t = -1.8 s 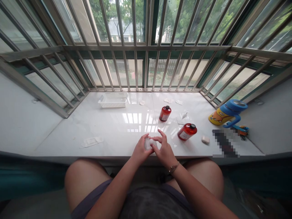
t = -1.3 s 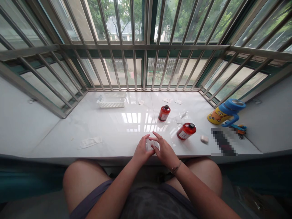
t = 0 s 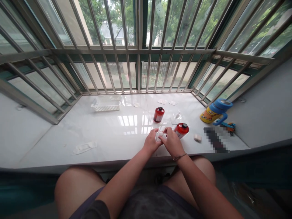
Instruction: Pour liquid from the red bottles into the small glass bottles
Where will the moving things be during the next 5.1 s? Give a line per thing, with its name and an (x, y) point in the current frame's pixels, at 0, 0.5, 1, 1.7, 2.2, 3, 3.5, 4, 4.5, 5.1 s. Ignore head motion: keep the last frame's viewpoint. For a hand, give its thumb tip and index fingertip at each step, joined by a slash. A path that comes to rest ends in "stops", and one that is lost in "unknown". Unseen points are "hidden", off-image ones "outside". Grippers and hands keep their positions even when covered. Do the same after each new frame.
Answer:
red bottle with white label: (159, 114) (159, 114) (161, 112) (126, 120) (119, 122) (119, 123) (119, 122) (121, 126) (126, 131) (126, 131)
red bottle with white label: (181, 130) (183, 127) (186, 119) (173, 114) (166, 114) (184, 115) stops
small square glass bottle: (160, 136) (162, 133) (162, 133) (162, 133) (162, 133) (161, 129) (168, 118) stops
small square glass bottle: (176, 118) (176, 118) (176, 118) (176, 118) (176, 118) (176, 118) (176, 118) (144, 132) (154, 143) (151, 143)
black screw cap: (161, 109) (161, 109) (162, 109) (124, 114) (117, 117) (115, 118) (116, 117) (119, 121) (124, 127) (124, 127)
clear bottle cap: hidden hidden hidden hidden hidden hidden hidden (146, 127) (157, 137) (155, 141)
left hand: (163, 140)/(159, 130) (167, 137)/(158, 123) (169, 114)/(162, 104) (129, 118)/(127, 114) (123, 119)/(120, 116) (123, 120)/(116, 113) (123, 120)/(119, 116) (125, 124)/(122, 120) (130, 130)/(127, 125) (131, 130)/(127, 125)
right hand: (161, 135)/(164, 132) (182, 129)/(187, 120) (184, 117)/(190, 111) (171, 115)/(174, 107) (165, 116)/(167, 107) (157, 134)/(161, 119) (147, 117)/(151, 110) (143, 128)/(144, 124) (153, 139)/(156, 139) (148, 146)/(154, 135)

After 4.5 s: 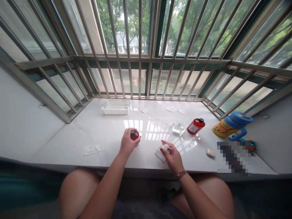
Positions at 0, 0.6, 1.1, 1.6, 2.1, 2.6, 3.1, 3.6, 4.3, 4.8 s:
small square glass bottle: (162, 153) (159, 153) (159, 149) stops
clear bottle cap: (166, 147) (164, 152) (162, 146) stops
left hand: (139, 136)/(136, 131) (139, 137)/(136, 131) (139, 136)/(135, 131) (139, 137)/(135, 130) (140, 137)/(133, 129) (140, 137)/(134, 128) (140, 137)/(133, 126) (140, 137)/(133, 128) (140, 138)/(132, 126) (135, 133)/(133, 130)
right hand: (162, 149)/(164, 149) (156, 156)/(162, 145) (157, 149)/(161, 142) (157, 148)/(159, 141) (157, 148)/(162, 139) (157, 148)/(159, 141) (157, 148)/(161, 139) stops

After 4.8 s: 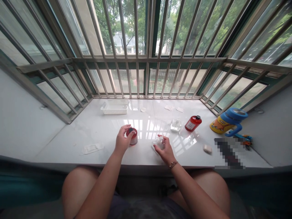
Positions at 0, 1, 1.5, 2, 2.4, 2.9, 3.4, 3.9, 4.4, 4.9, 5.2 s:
black screw cap: (130, 130) (131, 130) (131, 130) (131, 129) (133, 144) (114, 147) (116, 148) stops
clear bottle cap: (160, 141) (160, 140) (160, 141) (160, 140) (160, 141) (160, 140) (160, 138) (158, 135) (159, 139) (116, 141) (101, 143)
left hand: (133, 131)/(131, 128) (135, 132)/(131, 128) (134, 132)/(132, 127) (134, 130)/(131, 127) (134, 147)/(134, 143) (115, 149)/(115, 147) (152, 151)/(150, 147) (159, 138)/(157, 140) (163, 142)/(160, 137) (115, 144)/(117, 139) (101, 144)/(102, 141)

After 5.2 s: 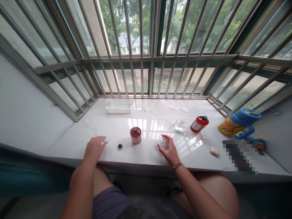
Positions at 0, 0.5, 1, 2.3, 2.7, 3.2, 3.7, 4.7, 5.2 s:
red bottle with white label: (136, 135) (136, 135) (136, 135) (163, 165) (173, 163) (183, 159) (173, 160) (173, 161) (172, 159)
small square glass bottle: (162, 145) (162, 145) (161, 145) (160, 147) (160, 147) (159, 146) (151, 160) (153, 168) (154, 168)
left hand: (106, 142)/(107, 139) (111, 142)/(111, 135) (136, 138)/(135, 128) (165, 186)/(161, 145) (164, 165)/(157, 137) (161, 152)/(158, 139) (155, 168)/(153, 149) (158, 176)/(155, 154) (158, 175)/(154, 153)
right hand: (159, 145)/(164, 136) (159, 145)/(163, 136) (159, 145)/(163, 136) (154, 178)/(156, 153) (165, 170)/(172, 153) (175, 165)/(185, 151) (174, 166)/(175, 150) (180, 161)/(173, 149) (179, 158)/(172, 147)

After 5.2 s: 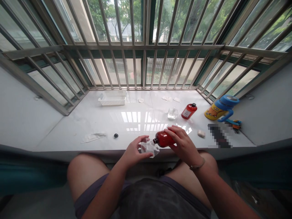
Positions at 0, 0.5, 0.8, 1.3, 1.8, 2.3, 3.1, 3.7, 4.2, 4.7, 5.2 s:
red bottle with white label: (165, 139) (165, 138) (165, 137) (165, 137) (166, 137) (166, 136) (167, 135) (167, 135) (168, 134) stops
right hand: (170, 140)/(165, 129) (171, 137)/(163, 129) (171, 136)/(163, 129) (171, 136)/(163, 129) (171, 136)/(163, 129) (171, 136)/(163, 128) (172, 135)/(164, 128) (173, 135)/(165, 128) (174, 134)/(166, 128) stops

